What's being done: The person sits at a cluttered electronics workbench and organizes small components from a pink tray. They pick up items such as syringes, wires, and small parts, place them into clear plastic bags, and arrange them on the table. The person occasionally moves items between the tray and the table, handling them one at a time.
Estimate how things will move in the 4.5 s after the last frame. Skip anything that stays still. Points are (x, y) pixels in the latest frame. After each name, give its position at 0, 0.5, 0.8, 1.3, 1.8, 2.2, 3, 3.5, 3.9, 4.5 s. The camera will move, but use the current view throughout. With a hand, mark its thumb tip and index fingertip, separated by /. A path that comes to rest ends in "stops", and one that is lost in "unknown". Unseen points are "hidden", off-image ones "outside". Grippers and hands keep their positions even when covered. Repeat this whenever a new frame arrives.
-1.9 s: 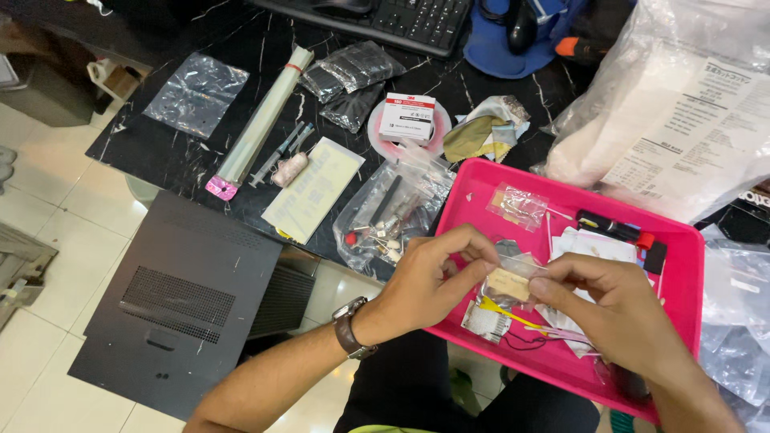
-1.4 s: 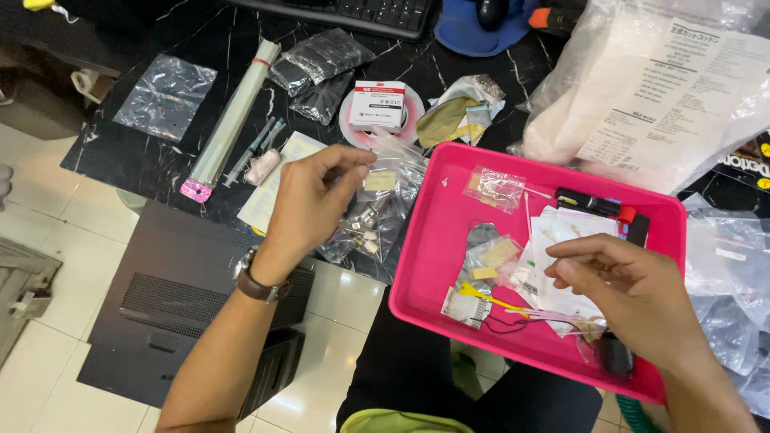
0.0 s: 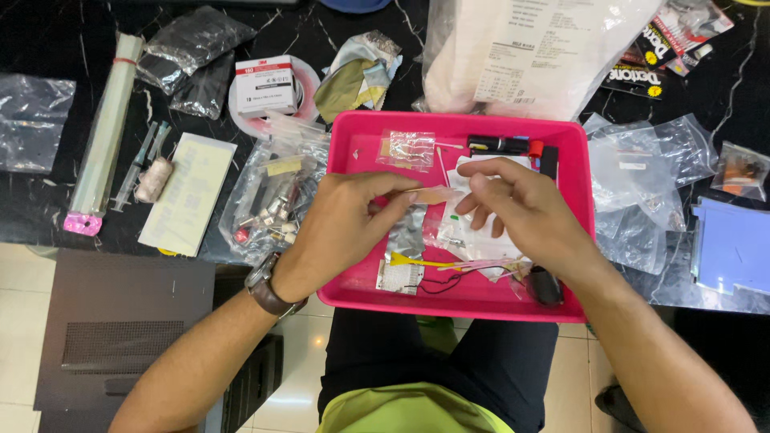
small clear zip bag with yellow labels: (433, 196) (444, 165) (454, 182) (475, 206) (647, 185) (644, 192) stops
bunch of pink cotton swabs: hidden hidden hidden hidden (530, 189) (530, 189) (515, 193) (514, 189) (534, 169) (513, 151)
left hand: (411, 196)/(418, 188) (413, 176)/(413, 168) (434, 193)/(429, 165) (447, 227)/(442, 215) (443, 234)/(447, 223) (493, 198)/(499, 193) (486, 178)/(491, 186) (496, 184)/(491, 183) (513, 180)/(520, 162) (507, 162)/(511, 147)
right hand: (476, 180)/(457, 174) (476, 183)/(481, 154) (488, 190)/(498, 163) (504, 207)/(507, 194) (680, 158)/(674, 153) (679, 165)/(688, 146) (525, 199)/(538, 207) (567, 186)/(578, 192) (574, 170)/(569, 169) (513, 170)/(519, 164)

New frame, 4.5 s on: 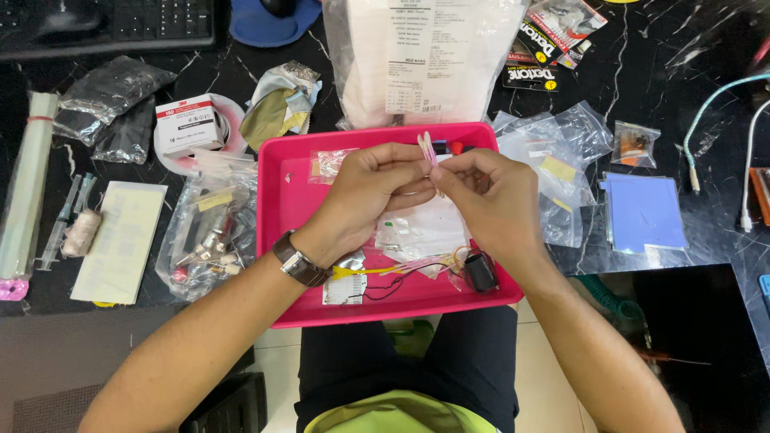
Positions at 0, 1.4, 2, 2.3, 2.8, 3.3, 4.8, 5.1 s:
bunch of pink cotton swabs: (430, 159) (366, 150) (318, 143) (345, 154) (337, 149) (357, 166) (363, 181) (354, 182)
pink cotton swab: hidden hidden (371, 158) (369, 142) hidden hidden hidden hidden
pink cotton swab: (374, 180) (374, 180) (374, 180) (374, 180) (373, 175) (388, 158) hidden hidden
left hand: (427, 169)/(431, 156) (377, 137)/(373, 135) (322, 130)/(324, 130) (353, 145)/(353, 146) (342, 143)/(341, 140) (365, 160)/(364, 156) (371, 154)/(380, 173) (367, 144)/(372, 175)
right hand: (434, 176)/(440, 170) (371, 158)/(372, 150) (378, 156)/(391, 153) (386, 161)/(385, 160) (377, 191)/(390, 187) (401, 181)/(394, 173) (434, 281)/(437, 275) (429, 226)/(429, 224)

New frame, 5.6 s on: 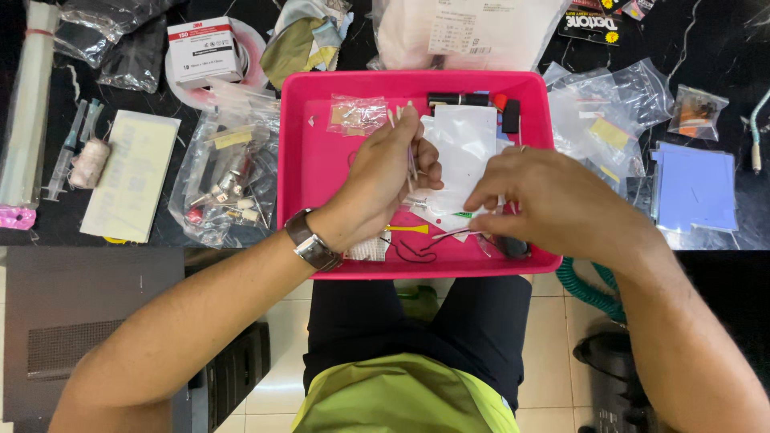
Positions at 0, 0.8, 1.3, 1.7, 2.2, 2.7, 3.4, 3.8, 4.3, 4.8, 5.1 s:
bunch of pink cotton swabs: (407, 147) (416, 158) (370, 142) (352, 128) (451, 109) (434, 114) (470, 93) (526, 137) (492, 184) (460, 182) (458, 185)
thin black wire: (415, 251) (422, 211) (428, 182) (374, 205) (365, 144) stops
stack of white packets: (461, 156) (461, 156) (461, 156) (461, 156) (461, 156) (461, 156) (461, 156) (488, 194) (458, 206) (438, 208) (433, 208)
left hand: (411, 107)/(417, 142) (472, 203)/(457, 186) (425, 176)/(412, 161) (404, 154)/(397, 141) (471, 97)/(479, 122) (433, 89)/(455, 122) (482, 86)/(499, 110) (507, 129)/(506, 135) (478, 186)/(471, 181) (456, 192)/(452, 178) (456, 191)/(456, 179)
right hand: (469, 229)/(468, 214) (467, 206)/(467, 198) (472, 200)/(470, 183) (481, 162)/(479, 148) (437, 135)/(448, 124) (456, 164)/(466, 152) (539, 156)/(546, 156) (543, 187)/(534, 179) (539, 145)/(536, 140) (515, 147)/(512, 142) (514, 146)/(507, 155)

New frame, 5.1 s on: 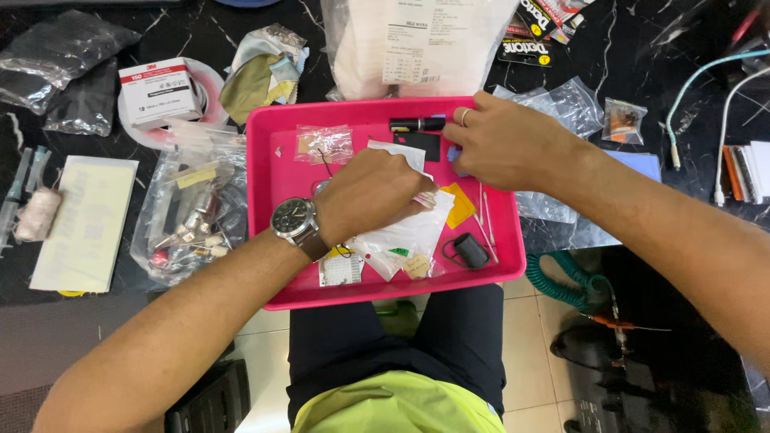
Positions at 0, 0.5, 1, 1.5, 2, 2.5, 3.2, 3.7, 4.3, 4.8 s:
bunch of pink cotton swabs: (425, 200) (423, 193) (425, 129) (449, 146) (434, 131) (428, 132) (414, 123) (421, 122) (418, 119) (441, 163)
left hand: (423, 206)/(422, 194) (429, 204)/(426, 189) (458, 118)/(464, 156) (492, 136)/(452, 175) (462, 119)/(437, 163) (459, 118)/(439, 160) (436, 108)/(440, 154) (443, 110)/(445, 146) (432, 105)/(437, 140) (469, 130)/(454, 154)
right hand: (472, 159)/(467, 168) (503, 169)/(509, 179) (478, 138)/(476, 141) (451, 168)/(460, 150) (482, 234)/(499, 229) (482, 218)/(498, 221) (478, 219)/(489, 219) (472, 213)/(490, 208) (428, 176)/(436, 161) (425, 217)/(434, 104)

